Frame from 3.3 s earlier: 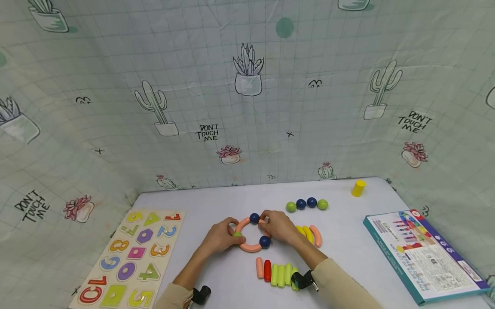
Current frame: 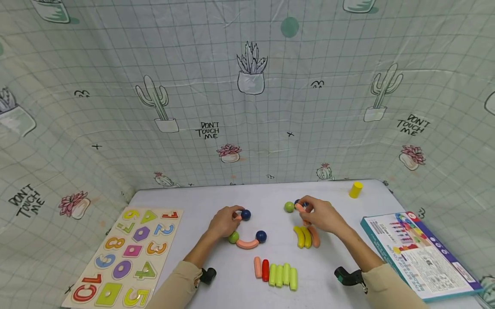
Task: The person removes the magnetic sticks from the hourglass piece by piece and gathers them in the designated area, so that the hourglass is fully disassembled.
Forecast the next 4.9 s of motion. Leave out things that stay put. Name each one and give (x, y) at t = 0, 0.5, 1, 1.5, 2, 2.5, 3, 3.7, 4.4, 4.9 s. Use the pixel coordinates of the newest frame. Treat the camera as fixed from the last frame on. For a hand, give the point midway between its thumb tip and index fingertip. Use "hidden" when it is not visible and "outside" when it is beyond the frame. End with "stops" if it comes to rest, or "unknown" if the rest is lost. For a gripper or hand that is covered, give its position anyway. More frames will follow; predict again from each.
curved pink magnetic stick: (301, 209) (324, 234) stops
curved pink magnetic stick: (238, 218) (238, 218) (237, 219) (237, 219) (240, 218) (248, 216) stops
dark blue magnetic ball: (245, 215) (245, 214) (245, 215) (246, 214) (250, 214) (259, 215) (261, 218) (272, 206) (280, 205) (281, 204)
green magnetic ball: (233, 237) (233, 237) (233, 236) (233, 236) (233, 234) (239, 229) hidden hidden hidden (236, 225)
left hand: (245, 214) (244, 214) (241, 217) (242, 217) (241, 219) (248, 215) (250, 216) (248, 215) (248, 215) (242, 223)
right hand: (299, 209) (319, 227) (318, 229) (317, 224) (276, 216) (258, 216) (260, 218) (272, 206) (280, 204) (278, 202)

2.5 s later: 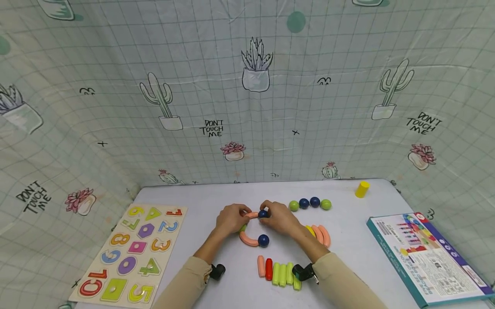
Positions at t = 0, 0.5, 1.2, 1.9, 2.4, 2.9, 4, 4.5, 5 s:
curved pink magnetic stick: (252, 215) (254, 216) (253, 214) (253, 215) (251, 216) (258, 214) (273, 214) (292, 232) (297, 237)
dark blue magnetic ball: (263, 214) (265, 217) (277, 205) (284, 204) stops
dark blue magnetic ball: (263, 240) (260, 242) (260, 241) (260, 241) (260, 242) (256, 241) (251, 243) (254, 241) (256, 241)
green magnetic ball: (243, 227) hidden hidden hidden (240, 223) (245, 217) stops
left hand: (252, 214) (254, 214) (252, 213) (252, 214) (246, 222) (250, 216) stops
right hand: (262, 214) (264, 217) (276, 205) (284, 203) (283, 201) (263, 211) (270, 209) (287, 222) (292, 225)

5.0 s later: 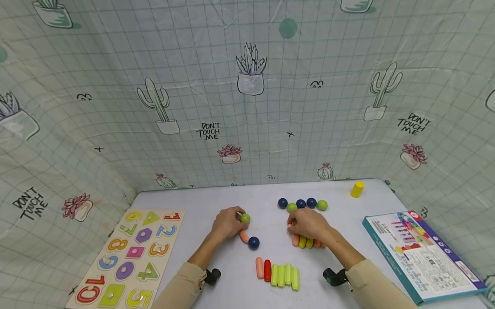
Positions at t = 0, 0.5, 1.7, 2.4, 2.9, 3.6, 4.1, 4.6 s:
curved pink magnetic stick: (244, 236) (245, 237) (248, 230) (248, 229) (253, 226) (259, 226) (260, 229) (265, 228)
dark blue magnetic ball: (254, 243) (253, 243) (247, 245) (249, 243) (248, 242) (248, 230) (250, 231) (252, 230)
green magnetic ball: (245, 219) (248, 218) (263, 217) (271, 207) stops
left hand: (248, 218) (248, 220) (253, 227) (252, 225) (257, 224) (256, 226) stops
right hand: (289, 226) (276, 220) (263, 216) (270, 206) (263, 214) (263, 224) (260, 229) (266, 226)

